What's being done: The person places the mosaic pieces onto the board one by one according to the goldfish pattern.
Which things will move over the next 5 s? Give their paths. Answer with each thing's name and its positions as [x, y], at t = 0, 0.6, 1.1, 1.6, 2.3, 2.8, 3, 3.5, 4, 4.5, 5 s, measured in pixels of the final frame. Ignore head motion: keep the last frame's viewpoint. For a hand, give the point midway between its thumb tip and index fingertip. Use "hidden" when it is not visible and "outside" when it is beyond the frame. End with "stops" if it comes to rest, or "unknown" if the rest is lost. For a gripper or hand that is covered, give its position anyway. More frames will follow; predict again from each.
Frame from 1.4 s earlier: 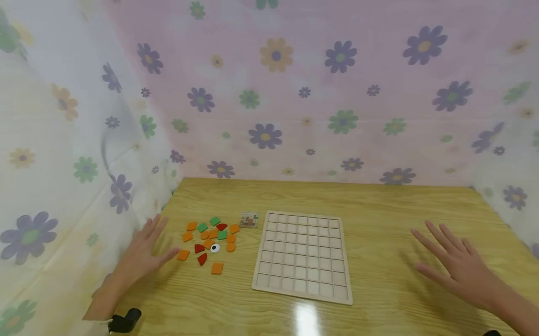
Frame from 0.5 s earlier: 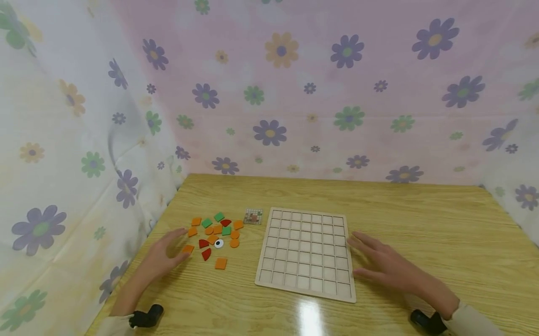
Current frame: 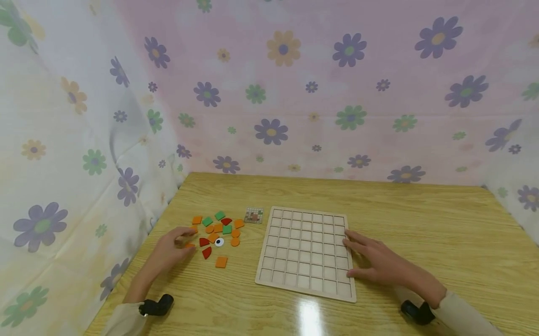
orange rounded mosaic piece: [210, 230] [210, 230] [211, 229] [211, 229] [229, 222] [247, 221] [253, 220] [264, 223] [272, 230] stops
left hand: [200, 240] [215, 231] [218, 232] [217, 231] [238, 223] [256, 223] [260, 221] [271, 224] [279, 232] stops

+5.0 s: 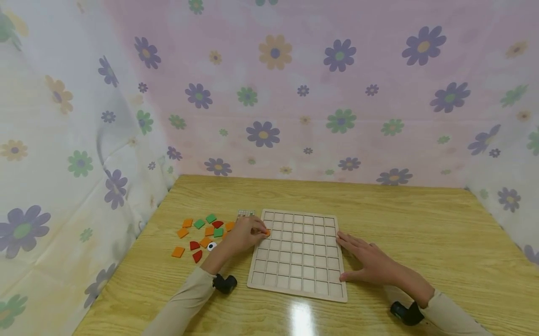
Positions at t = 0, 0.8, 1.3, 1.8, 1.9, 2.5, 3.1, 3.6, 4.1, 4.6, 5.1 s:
orange rounded mosaic piece: [227, 245] [227, 245] [227, 245] [227, 245] [227, 245] [229, 247] [230, 248] [232, 251] [238, 251] [252, 255] [260, 257]
left hand: [273, 236] [246, 230] [236, 237] [234, 246] [234, 247] [235, 250] [238, 251] [239, 255] [247, 253] [260, 258] [268, 260]

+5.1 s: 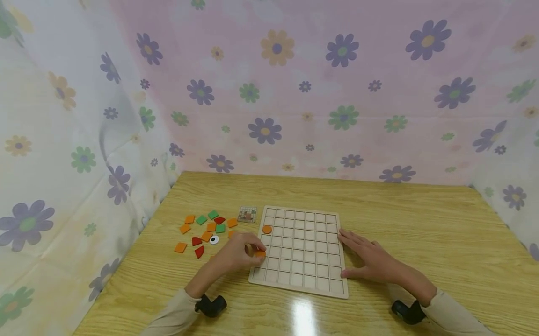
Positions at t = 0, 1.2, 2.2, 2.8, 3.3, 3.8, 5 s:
orange rounded mosaic piece: [231, 235] [231, 235] [231, 235] [231, 235] [233, 234] [237, 236] [262, 250]
left hand: [269, 257] [273, 253] [242, 236] [238, 234] [242, 236] [246, 239] [269, 254]

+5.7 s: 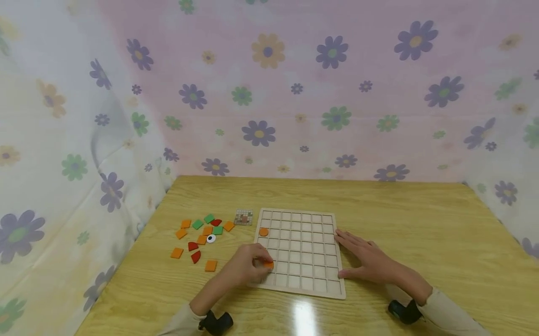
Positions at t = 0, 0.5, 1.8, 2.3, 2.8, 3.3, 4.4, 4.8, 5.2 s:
red quarter-circle mosaic piece: [195, 257] [195, 257] [195, 257] [195, 257] [196, 256] [202, 256] [214, 255] [221, 252] [226, 252]
left hand: [277, 269] [279, 270] [245, 257] [217, 253] [200, 255] [211, 260] [219, 256] [227, 253] [233, 255]

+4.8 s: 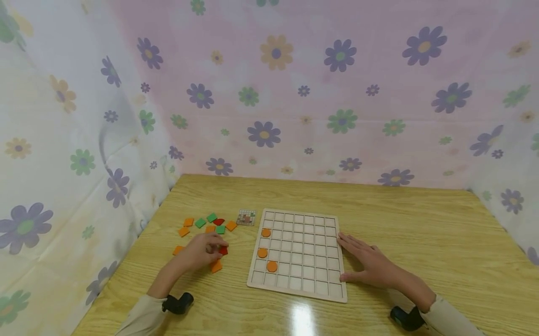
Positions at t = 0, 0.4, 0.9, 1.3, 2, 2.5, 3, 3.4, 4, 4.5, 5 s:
red quarter-circle mosaic piece: [223, 251] [229, 251] [232, 252] [236, 253] [239, 253] [244, 252] [249, 251] [250, 251] [252, 242] [267, 241] [280, 237]
left hand: [229, 252] [235, 255] [239, 255] [241, 256] [245, 256] [248, 256] [257, 255] [258, 255] [260, 245] [277, 243] [288, 240]

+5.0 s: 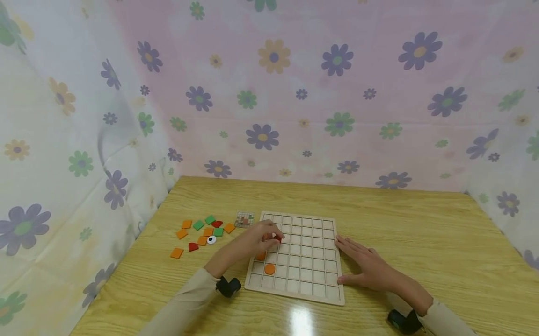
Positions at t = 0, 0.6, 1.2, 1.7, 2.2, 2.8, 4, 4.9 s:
left hand: [286, 242] [293, 238] [294, 239] [293, 240] [294, 240] [273, 233] [227, 252] [223, 270]

